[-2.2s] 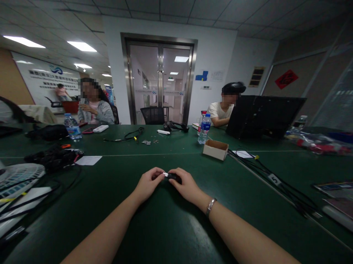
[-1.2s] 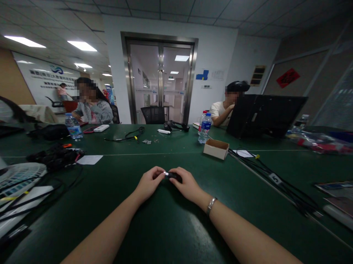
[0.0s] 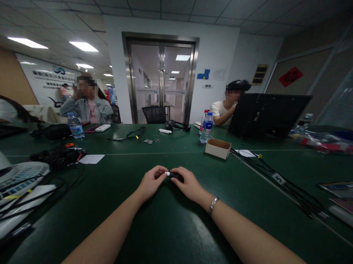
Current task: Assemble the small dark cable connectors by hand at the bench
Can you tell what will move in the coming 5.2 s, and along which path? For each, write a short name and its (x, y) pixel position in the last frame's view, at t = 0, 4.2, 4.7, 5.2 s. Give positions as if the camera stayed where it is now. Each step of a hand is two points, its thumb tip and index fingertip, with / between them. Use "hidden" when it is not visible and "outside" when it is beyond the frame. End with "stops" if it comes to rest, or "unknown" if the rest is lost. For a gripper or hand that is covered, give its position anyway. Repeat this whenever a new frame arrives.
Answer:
left hand: (167, 175)/(168, 172) (161, 180)/(161, 177) (162, 179)/(161, 177) (164, 178)/(165, 175)

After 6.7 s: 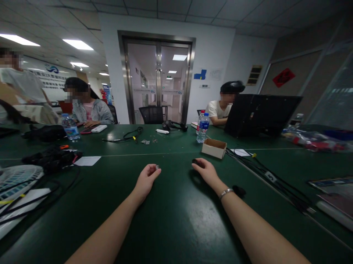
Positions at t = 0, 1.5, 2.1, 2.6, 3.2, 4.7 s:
small silver metal connector: (158, 167) (157, 168) (157, 168) (161, 170) (162, 172) (164, 175)
black connector housing: (195, 161) (222, 158) (220, 157) (171, 175) stops
right hand: (193, 165)/(193, 162) (219, 159)/(220, 158) (217, 158)/(219, 156) (168, 179)/(167, 174) stops

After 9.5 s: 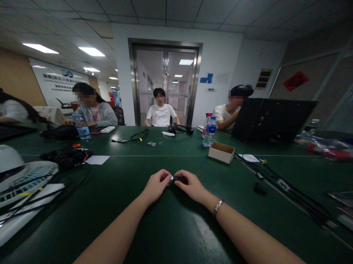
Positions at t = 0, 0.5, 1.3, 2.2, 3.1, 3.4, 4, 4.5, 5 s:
left hand: (171, 176)/(172, 178) (172, 178)/(172, 175) (171, 177)/(171, 177) (171, 176)/(171, 177) (171, 178)/(171, 175) (171, 178)/(171, 175) (170, 179)/(169, 171) (171, 177)/(169, 171) (172, 177)/(172, 177)

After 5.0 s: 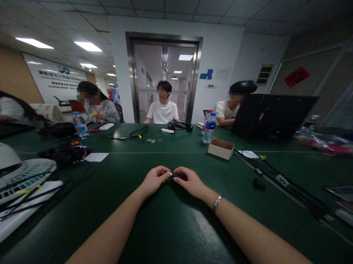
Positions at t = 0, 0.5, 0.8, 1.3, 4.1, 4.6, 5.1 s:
small silver metal connector: (170, 174) (169, 173) (169, 173) (170, 170) hidden (170, 191) (169, 189)
black connector housing: (179, 175) (178, 175) (176, 176) (177, 174) (219, 185) (170, 185) (168, 187)
right hand: (174, 179)/(173, 175) (174, 179)/(172, 175) (174, 181)/(172, 175) (174, 179)/(171, 173) (217, 185)/(217, 188) (168, 193)/(166, 192) (170, 192)/(164, 185)

